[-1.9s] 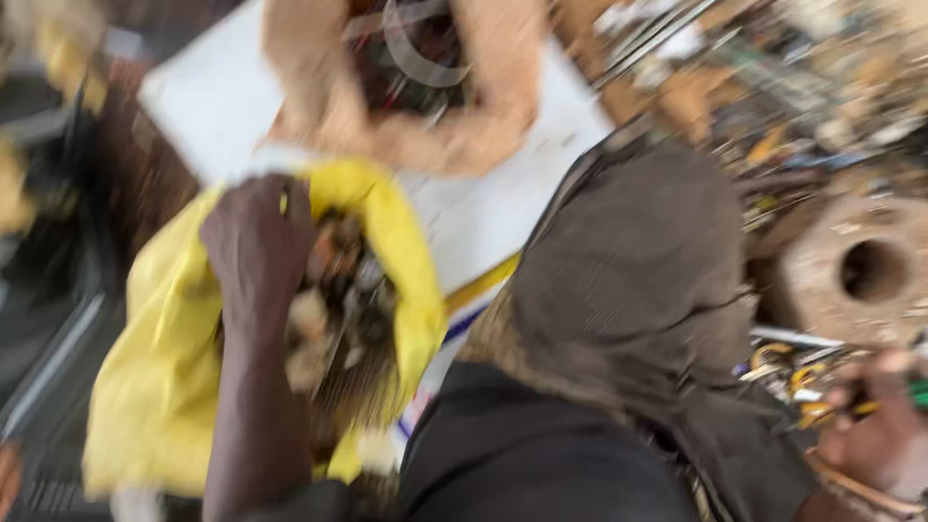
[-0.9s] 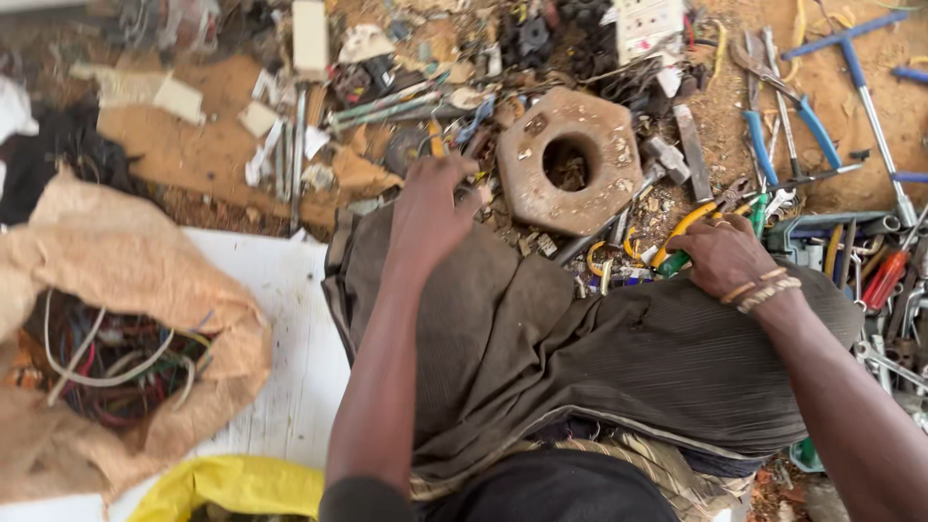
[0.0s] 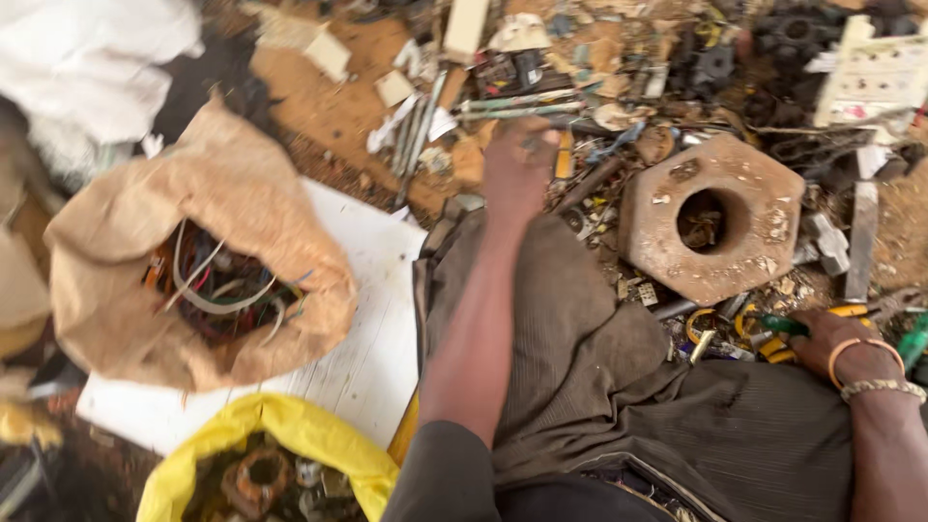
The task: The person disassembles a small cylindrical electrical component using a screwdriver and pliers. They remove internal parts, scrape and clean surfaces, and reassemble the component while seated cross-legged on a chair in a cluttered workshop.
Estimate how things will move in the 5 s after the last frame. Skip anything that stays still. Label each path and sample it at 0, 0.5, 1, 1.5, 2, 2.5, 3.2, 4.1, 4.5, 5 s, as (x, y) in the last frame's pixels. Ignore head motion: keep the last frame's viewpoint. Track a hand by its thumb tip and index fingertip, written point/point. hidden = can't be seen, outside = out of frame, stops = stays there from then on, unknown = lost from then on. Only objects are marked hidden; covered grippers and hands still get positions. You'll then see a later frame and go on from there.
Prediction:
screwdriver with green handle and yellow shaft: (798, 328) (788, 341) (783, 342) (779, 330) stops
black table fan base with neck: hidden hidden hidden hidden hidden outside (645, 64) (625, 55) stops
metal fan motor: hidden hidden hidden outside outside outside (753, 278) (750, 277) (754, 280) (757, 282)
left hand: (547, 143)/(539, 131) (459, 249)/(468, 227) (484, 257)/(482, 231) (385, 54)/(350, 27) outside outside (722, 308)/(690, 266) (699, 191)/(725, 172) (701, 189)/(735, 177) (662, 140)/(646, 156)
right hand: (782, 335)/(790, 316) (771, 319)/(779, 297) (771, 328)/(777, 307) (766, 332)/(773, 309) (765, 342)/(779, 330) (753, 316)/(763, 301) (818, 282)/(815, 269) (704, 311)/(806, 267) (724, 314)/(811, 265) (721, 205)/(758, 230)

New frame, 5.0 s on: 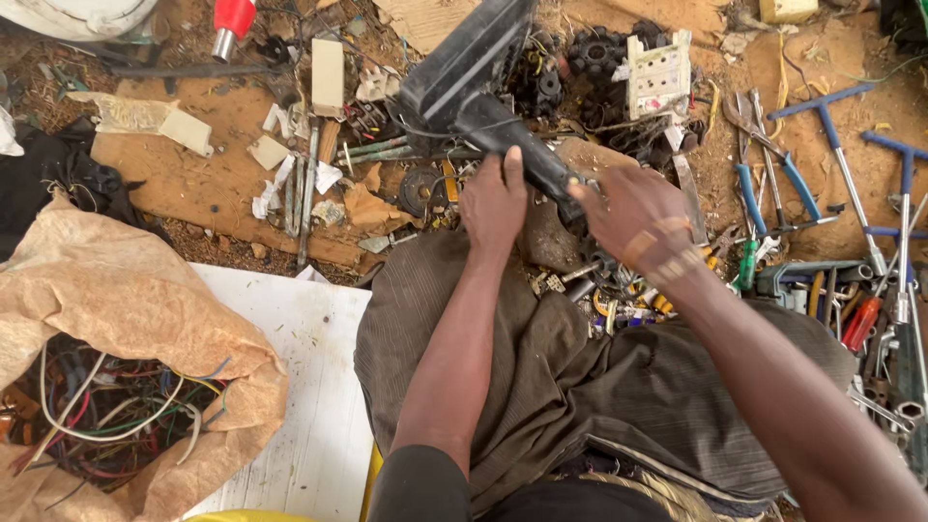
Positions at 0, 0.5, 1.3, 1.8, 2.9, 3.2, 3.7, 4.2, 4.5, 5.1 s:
left hand: (522, 155)/(514, 171) (522, 135)/(517, 169) (540, 141)/(512, 168) (528, 143)/(510, 162) (523, 163)/(510, 175) (524, 187)/(522, 186) (530, 185)/(523, 188) stops
right hand: (581, 195)/(613, 209) (559, 197)/(598, 194) (568, 188)/(583, 171) (579, 207)/(577, 176) (571, 197)/(584, 183) (557, 198)/(563, 174) (565, 198)/(567, 169) stops

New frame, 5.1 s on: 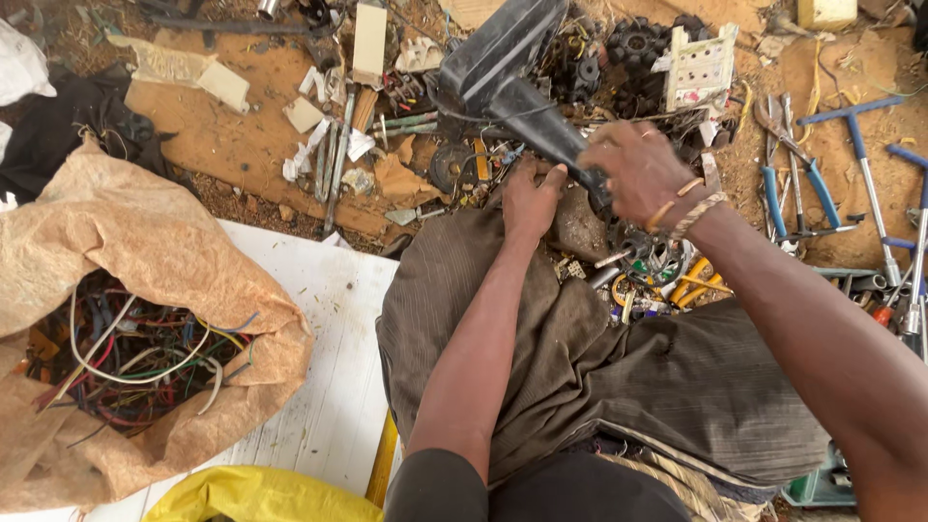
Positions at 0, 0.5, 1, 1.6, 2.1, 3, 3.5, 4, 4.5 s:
right hand: (601, 182)/(603, 158) (586, 186)/(587, 161) (589, 187)/(589, 167) (612, 191)/(593, 173) (605, 187)/(604, 170) (590, 199)/(595, 163) (593, 186)/(601, 165) stops

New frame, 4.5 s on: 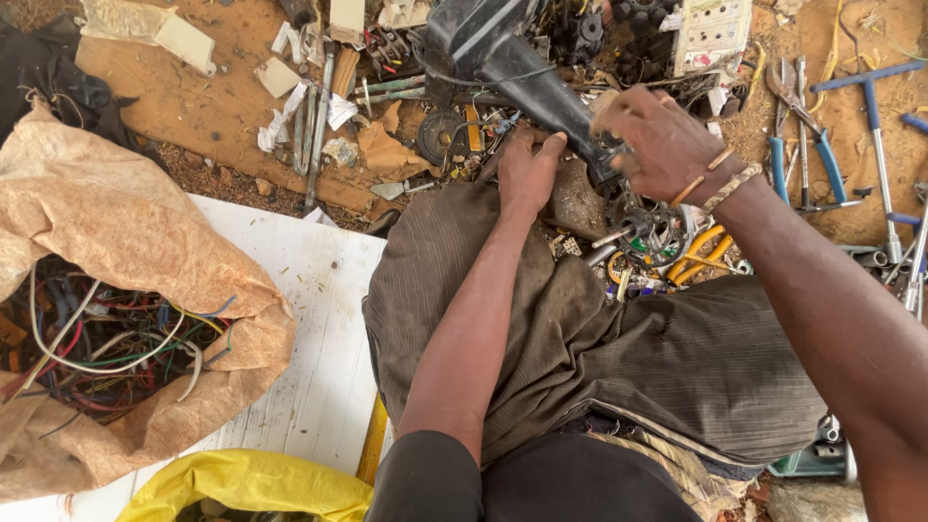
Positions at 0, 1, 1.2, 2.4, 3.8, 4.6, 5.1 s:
screwdriver with green handle and yellow shaft: (686, 257) (686, 257) (686, 257) (686, 257) (686, 257) (686, 257) (626, 250)
black table fan base with neck: (490, 43) (496, 45) (496, 42) (408, 42) (493, 33) (526, 69) (526, 69)
metal fan motor: (650, 226) (665, 199) (663, 200) (612, 204) (634, 174) (629, 161) (640, 161)
left hand: (561, 134)/(550, 143) (594, 140)/(590, 141) (582, 137)/(584, 142) (466, 86)/(468, 89) (617, 150)/(597, 118) (655, 160)/(678, 124) (655, 160)/(661, 130)
right hand: (598, 159)/(599, 132) (397, 456)/(374, 371) (557, 318)/(554, 291) (606, 221)/(619, 200) (624, 204)/(654, 164) (599, 216)/(630, 186) (631, 257)/(631, 238)

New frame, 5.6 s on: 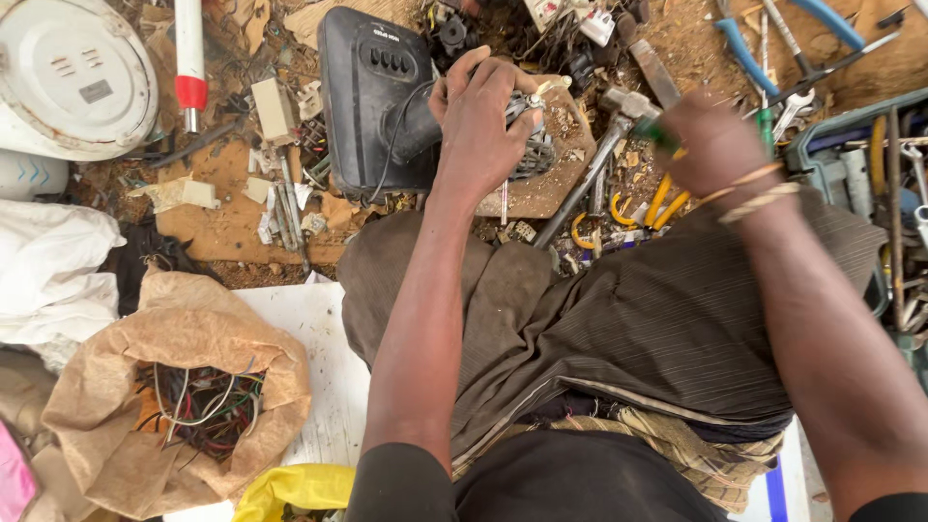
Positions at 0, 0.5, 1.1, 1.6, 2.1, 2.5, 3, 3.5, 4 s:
screwdriver with green handle and yellow shaft: (664, 139) (692, 170) (581, 239) (574, 238) (572, 237) (566, 235) (589, 164) (637, 194) (587, 206)
left hand: (537, 119)/(528, 95) (539, 117)/(530, 93) (537, 118)/(528, 95) (544, 113)/(529, 95) (538, 115)/(528, 96) (535, 117)/(527, 96) (556, 124)/(532, 99) (546, 133)/(526, 104) (549, 134)/(527, 105)
right hand: (657, 149)/(651, 142) (709, 178)/(699, 192) (600, 253)/(579, 238) (584, 259)/(573, 238) (582, 256)/(573, 231) (572, 257)/(569, 225) (598, 213)/(602, 181) (628, 232)/(627, 218) (584, 238)/(593, 204)

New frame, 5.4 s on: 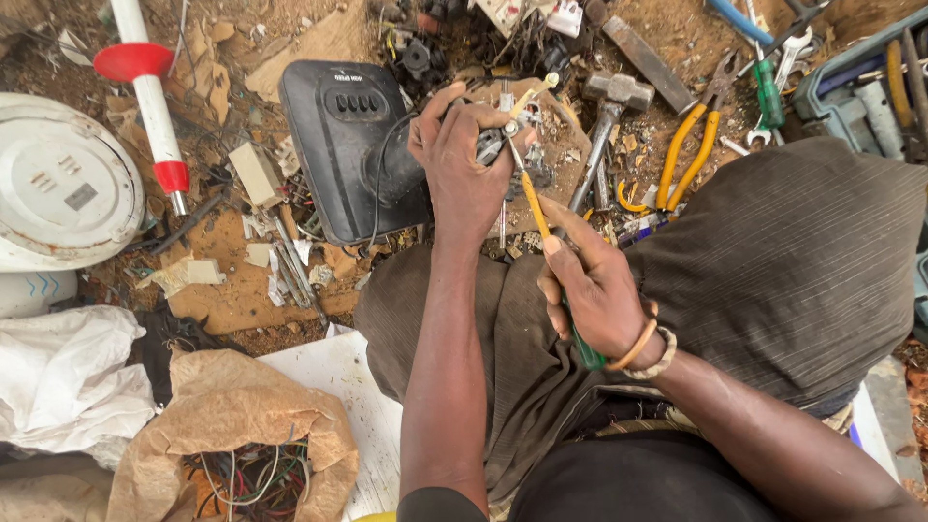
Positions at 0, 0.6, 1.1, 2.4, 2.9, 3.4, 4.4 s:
screwdriver with green handle and yellow shaft: (547, 239) (547, 238) (546, 237) (566, 193) (562, 150) (551, 144) (543, 142)
left hand: (535, 137)/(507, 127) (532, 137)/(503, 127) (527, 138)/(501, 128) (539, 153)/(508, 123) stops
right hand: (550, 242)/(540, 195) (549, 242)/(538, 200) (546, 243)/(537, 199) (573, 209)/(568, 182) (558, 164)/(558, 135) (556, 161)/(552, 134) (554, 169)/(545, 131)

